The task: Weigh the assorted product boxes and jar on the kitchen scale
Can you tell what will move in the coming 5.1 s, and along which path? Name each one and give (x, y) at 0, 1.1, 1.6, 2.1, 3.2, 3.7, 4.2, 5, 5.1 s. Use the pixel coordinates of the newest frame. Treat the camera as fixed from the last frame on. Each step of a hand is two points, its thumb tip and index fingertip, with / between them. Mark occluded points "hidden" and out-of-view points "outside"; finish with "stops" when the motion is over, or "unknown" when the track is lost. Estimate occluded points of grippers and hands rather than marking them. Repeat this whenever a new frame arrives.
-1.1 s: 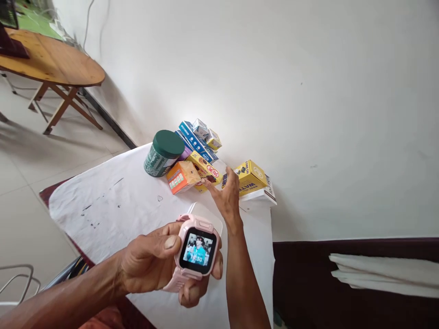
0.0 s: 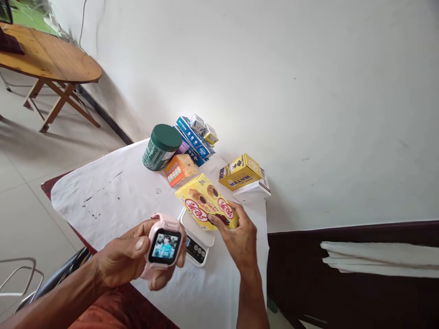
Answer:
pink smartwatch: (165, 246) hidden hidden (160, 229) (173, 210) (176, 219) (170, 240) (162, 265) (167, 261)
yellow snack box: (206, 203) (287, 223) (262, 201) (258, 200) stops
orange package: (180, 170) (180, 170) (180, 170) (180, 170) (219, 213) (218, 220) (218, 220) (226, 177) (223, 175)
right hand: (212, 212)/(223, 204) (286, 232)/(296, 240) (261, 197)/(270, 201) unknown

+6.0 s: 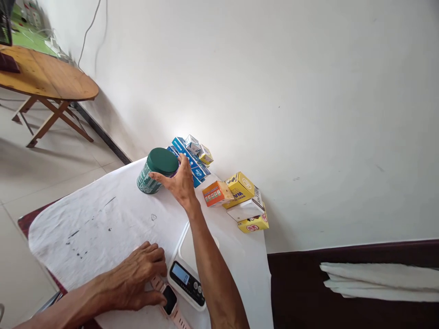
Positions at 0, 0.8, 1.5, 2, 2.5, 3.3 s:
green lidded jar: (157, 171) (226, 235) (220, 238) (218, 224) (247, 222) (237, 210)
left hand: (168, 304)/(164, 286) (178, 289)/(167, 273) (184, 289)/(172, 264) (186, 271)/(174, 252) (190, 272)/(176, 253) (190, 269)/(178, 250)
right hand: (151, 171)/(178, 151) (223, 239)/(259, 214) (221, 250)/(260, 225) (211, 229)/(235, 220) (241, 217)/(263, 222) (226, 199)/(250, 193)

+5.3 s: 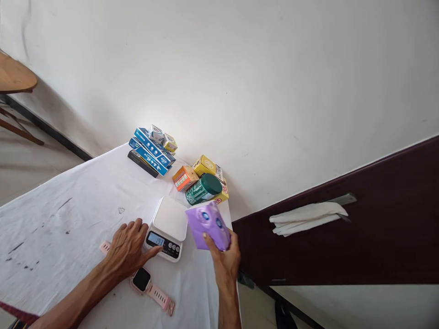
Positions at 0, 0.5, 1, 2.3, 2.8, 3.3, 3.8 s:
purple pack: (208, 226) (223, 211) (221, 206) stops
yellow and white soap box: (169, 143) (169, 143) (169, 143) (166, 140) (170, 141) (175, 209) (173, 217)
left hand: (159, 243)/(145, 239) (160, 242)/(145, 239) (159, 245)/(147, 239) (160, 248)/(152, 234) (160, 248)/(151, 236) (159, 246)/(147, 239) (159, 246)/(146, 240)
right hand: (206, 232)/(219, 228) (219, 209)/(232, 216) (218, 207)/(237, 209) (162, 142)/(169, 143) (170, 139)/(176, 138) (178, 218)/(185, 208) (173, 228)/(185, 209)

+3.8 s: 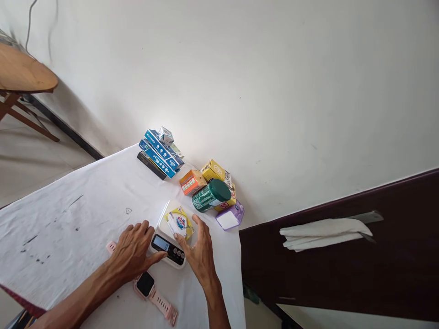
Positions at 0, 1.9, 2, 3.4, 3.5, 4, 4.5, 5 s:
yellow and white soap box: (180, 222) (227, 186) stops
white and blue soap box: (166, 136) hidden hidden (194, 192) (198, 180) (198, 171) stops
left hand: (165, 250)/(152, 243) (167, 255)/(157, 238) (166, 255)/(156, 239) (163, 255)/(152, 243) (162, 256)/(152, 243) (157, 256)/(153, 242) stops

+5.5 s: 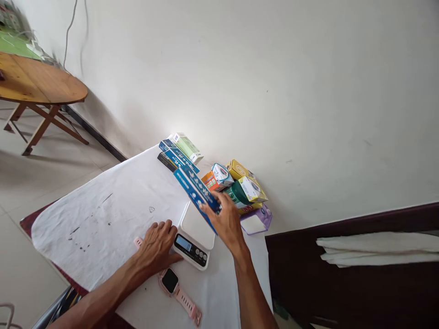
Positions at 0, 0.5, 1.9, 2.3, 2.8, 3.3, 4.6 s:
blue toothpaste box: (198, 191) (206, 232) (251, 264) (280, 301) stops
blue toothpaste box: (179, 157) (179, 157) (179, 157) (175, 154) (175, 159) (201, 219) (252, 296)
right hand: (203, 200)/(208, 192) (213, 229)/(223, 215) (233, 240)/(241, 230) (179, 166)/(184, 160) (179, 165)/(184, 161) (203, 225)/(210, 218) (266, 293)/(276, 287)

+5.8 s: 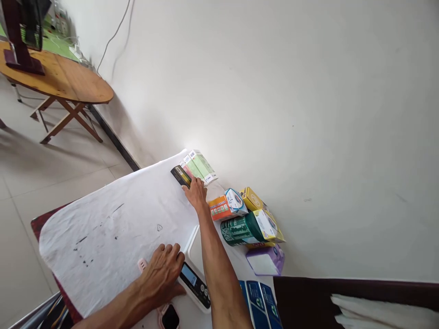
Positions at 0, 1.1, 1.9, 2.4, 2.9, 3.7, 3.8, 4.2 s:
black and gold box: (184, 179) (212, 252) outside stops
pale green and white box: (203, 166) (203, 166) (203, 166) (203, 166) (204, 165) (211, 250) (212, 255) (211, 257)
left hand: (183, 293)/(181, 267) (185, 283)/(177, 268) (183, 281)/(176, 268) (185, 283)/(176, 270) (184, 290)/(181, 267) (186, 284)/(178, 270) stops
right hand: (184, 186)/(189, 180) (214, 262)/(228, 248) outside outside (204, 169)/(211, 168) (218, 267)/(228, 255) (218, 277)/(228, 264) (217, 275)/(230, 259)

